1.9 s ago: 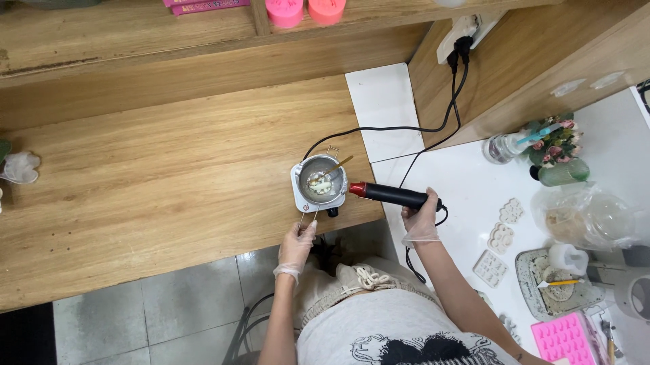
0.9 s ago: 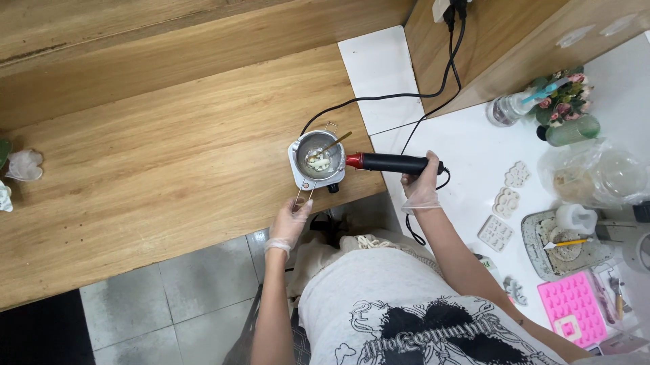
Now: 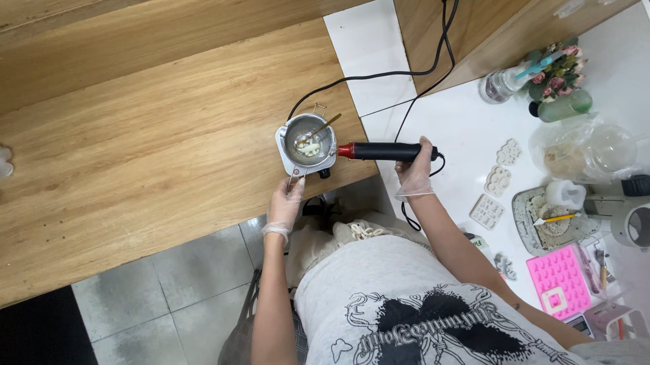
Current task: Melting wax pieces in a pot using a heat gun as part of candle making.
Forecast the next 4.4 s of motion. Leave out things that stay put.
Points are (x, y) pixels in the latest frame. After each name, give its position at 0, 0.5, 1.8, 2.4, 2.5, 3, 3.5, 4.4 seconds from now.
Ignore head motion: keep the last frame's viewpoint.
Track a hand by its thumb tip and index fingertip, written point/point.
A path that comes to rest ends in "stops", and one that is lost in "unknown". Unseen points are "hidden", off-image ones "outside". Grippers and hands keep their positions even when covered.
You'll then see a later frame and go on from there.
black heat gun with red nozzle: (387, 151) (387, 153) (388, 148) (388, 144) (390, 142) (388, 134) (391, 139) (392, 139)
left hand: (302, 181)/(299, 181) (302, 179)/(305, 184) (306, 184)/(309, 187) (306, 185)/(307, 187) (307, 185)/(308, 187) (301, 178)/(310, 190) stops
right hand: (423, 134)/(413, 149) (424, 138)/(415, 153) (425, 134)/(416, 149) (426, 129)/(414, 141) (429, 125)/(412, 134) (424, 112)/(409, 119) (429, 119)/(413, 125) (430, 122)/(413, 127)

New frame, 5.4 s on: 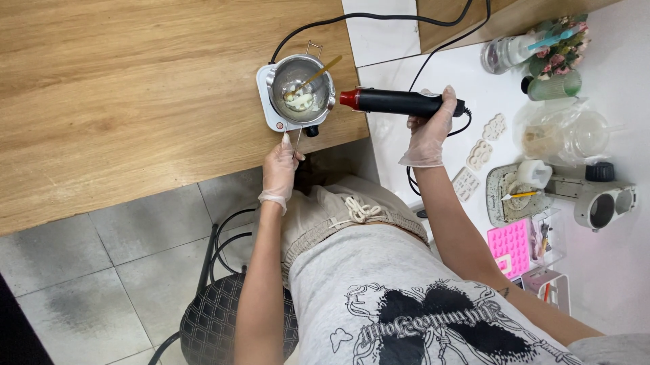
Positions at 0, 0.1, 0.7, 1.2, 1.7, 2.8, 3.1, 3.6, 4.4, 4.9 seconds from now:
black heat gun with red nozzle: (400, 102) (398, 103) (397, 104) (401, 106) (399, 108) (395, 115) (392, 118) (392, 120) (405, 87) (412, 91)
thin gold stirring spoon: (316, 75) (316, 75) (316, 75) (316, 75) (316, 75) (316, 75) (316, 75) (316, 75) (316, 75) (332, 62)
left hand: (289, 139)/(302, 156) (289, 139)/(302, 156) (291, 139)/(303, 156) (290, 139)/(302, 157) (290, 139)/(303, 157) (287, 139)/(302, 158) (289, 140)/(305, 157) (294, 141)/(313, 157) (284, 135)/(280, 147) (346, 76)/(340, 64)
right hand: (449, 88)/(425, 93) (447, 87)/(423, 91) (446, 87)/(423, 93) (451, 90)/(428, 94) (447, 93)/(425, 98) (443, 98)/(421, 102) (439, 104)/(418, 107) (444, 109)/(420, 111) (456, 67)/(435, 74) (465, 69)/(442, 76)

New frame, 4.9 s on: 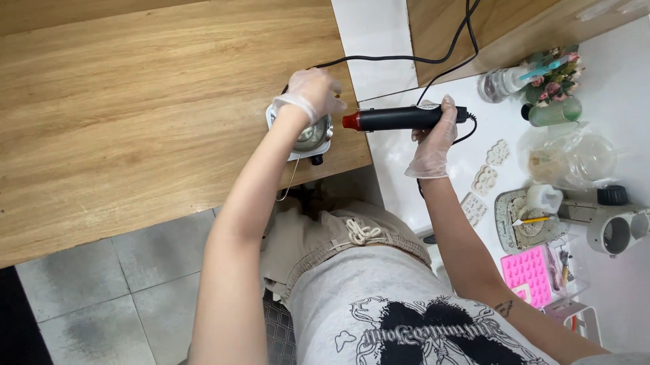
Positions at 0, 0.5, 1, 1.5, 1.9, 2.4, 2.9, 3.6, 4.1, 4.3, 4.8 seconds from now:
black heat gun with red nozzle: (402, 119) (407, 119) (394, 109) (395, 114) (390, 119) (391, 115) (390, 116) (388, 114) (389, 112) (388, 110) (389, 105)
thin gold stirring spoon: (331, 96) (291, 118) (285, 143) (288, 146) (288, 146) (285, 145) (283, 142) (282, 140) (282, 139) (281, 136) (279, 132)
left hand: (343, 108)/(337, 98) (297, 101)/(292, 100) (282, 154)/(278, 151) (291, 174)/(263, 168) (292, 183)/(272, 167) (284, 184)/(271, 165) (278, 183)/(266, 162) (274, 181)/(265, 161) (268, 178)/(262, 158) (264, 175)/(258, 155) (255, 168)/(251, 148)
right hand: (449, 98)/(430, 105) (455, 100)/(432, 106) (436, 87)/(422, 96) (437, 92)/(419, 99) (432, 99)/(412, 106) (433, 97)/(414, 103) (432, 97)/(413, 104) (430, 95)/(411, 102) (431, 90)/(412, 99) (429, 88)/(411, 97) (432, 82)/(419, 92)

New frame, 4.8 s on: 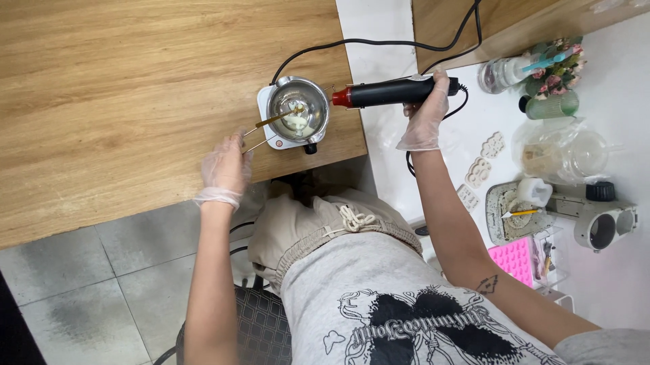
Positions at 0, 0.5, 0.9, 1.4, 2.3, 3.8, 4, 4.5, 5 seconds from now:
black heat gun with red nozzle: (392, 92) (389, 88) (388, 85) (380, 60) (368, 37) (387, 56) (388, 67) (390, 82) (402, 94)
left hand: (249, 156)/(244, 134) (242, 151)/(238, 127) (241, 150)/(236, 126) (238, 144)/(235, 120) (233, 135)/(230, 116) (263, 163)/(255, 154) (268, 164)/(263, 156) (274, 166)/(271, 166) (278, 167)/(275, 170)
right hand: (440, 70)/(424, 80) (440, 60)/(424, 73) (434, 54)/(417, 61) (418, 16)/(404, 30) outside/(391, 7) (418, 17)/(411, 28) (425, 30)/(417, 48) (430, 48)/(416, 62) (457, 74)/(439, 85)

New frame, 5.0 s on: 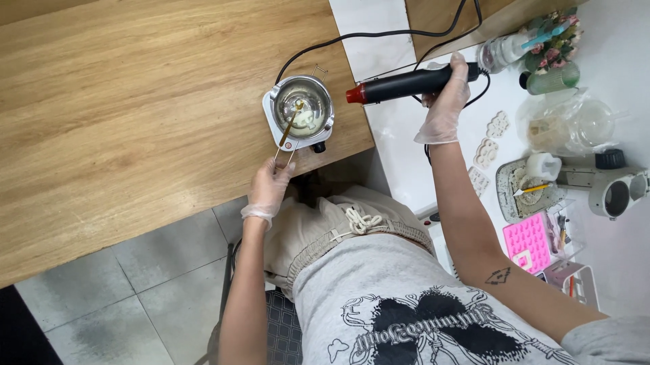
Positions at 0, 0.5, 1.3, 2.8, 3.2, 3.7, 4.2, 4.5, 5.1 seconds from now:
black heat gun with red nozzle: (408, 84) (400, 104) (395, 115) (392, 112) (393, 110) (388, 113) (392, 109) (386, 100) (349, 97)
left hand: (291, 168)/(288, 172) (296, 168)/(288, 175) (313, 169)/(310, 178) stops
right hand: (462, 58)/(444, 71) (448, 78)/(424, 87) (438, 97)/(420, 105) (437, 92)/(420, 99) (439, 91)/(422, 96) (420, 85)/(413, 92) (433, 87)/(423, 94) (426, 76)/(418, 84) (360, 85)/(368, 78)

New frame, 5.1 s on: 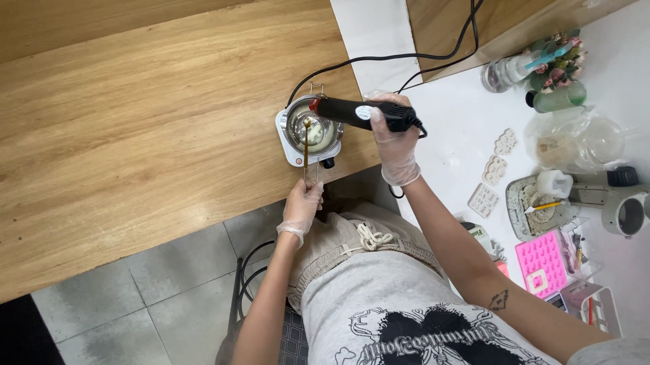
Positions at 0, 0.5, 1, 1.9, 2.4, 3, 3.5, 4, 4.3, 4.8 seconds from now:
black heat gun with red nozzle: (357, 114) (345, 108) (352, 108) (358, 124) (359, 113) (341, 84) (321, 77) (384, 70) (389, 82) (396, 89)
thin gold stirring spoon: (306, 148) (304, 148) (304, 149) (313, 152) (312, 151) (295, 136) (294, 136) (297, 139) stops
left hand: (320, 185)/(319, 194) (314, 185)/(311, 192) (310, 185)/(308, 192) (326, 186)/(325, 194) (324, 184)/(323, 192) (292, 168)/(279, 152) (287, 172)/(277, 149) (290, 174)/(280, 152) (292, 176)/(281, 153) (294, 177)/(280, 153)
right hand: (368, 103)/(376, 96) (358, 93)/(363, 91) (367, 89)/(372, 88) (389, 107)/(384, 112) (385, 86)/(381, 96) (339, 56)/(340, 55) (303, 78)/(312, 70) (397, 36)/(399, 40) (409, 51)/(408, 57) (420, 59)/(417, 63)

